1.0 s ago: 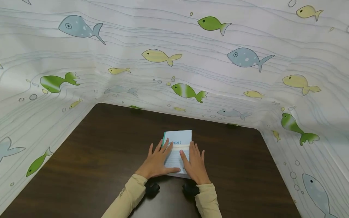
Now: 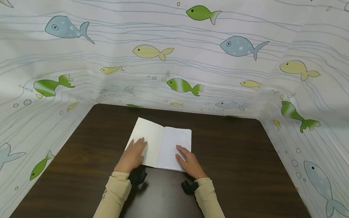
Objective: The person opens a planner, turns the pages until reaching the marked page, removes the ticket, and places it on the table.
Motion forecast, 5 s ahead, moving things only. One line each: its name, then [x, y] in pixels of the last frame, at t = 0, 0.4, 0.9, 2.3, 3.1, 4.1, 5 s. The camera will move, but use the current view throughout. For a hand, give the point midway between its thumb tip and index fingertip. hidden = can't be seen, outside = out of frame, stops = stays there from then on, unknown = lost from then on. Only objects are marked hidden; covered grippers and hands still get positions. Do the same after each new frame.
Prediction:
right hand: [173, 151] [177, 149] [181, 149] [176, 150] [179, 149] [180, 149] unknown

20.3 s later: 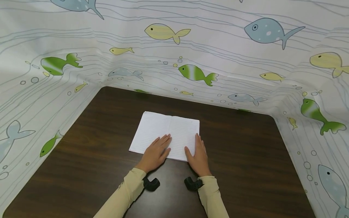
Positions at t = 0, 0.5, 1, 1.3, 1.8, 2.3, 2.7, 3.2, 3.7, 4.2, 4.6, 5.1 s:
yellow paper ticket: hidden hidden hidden hidden hidden hidden hidden [177, 135] [181, 136] [181, 136] [182, 140] [182, 141]
left hand: [168, 145] [167, 144] [167, 143] [168, 146] [168, 147] [166, 146] [159, 140] [157, 137] [171, 150] stops
right hand: [188, 142] [186, 144] [181, 147] [180, 147] [182, 147] [185, 145] [188, 142] stops

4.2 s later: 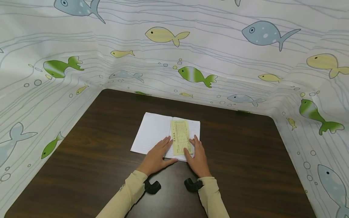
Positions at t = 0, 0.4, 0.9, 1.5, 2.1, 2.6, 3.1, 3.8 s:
yellow paper ticket: [181, 137] [182, 141] [182, 142] [182, 143] [210, 140] [220, 143] stops
right hand: [187, 142] [186, 143] [188, 141] [190, 139] [216, 136] [228, 140] [212, 138] [181, 148]

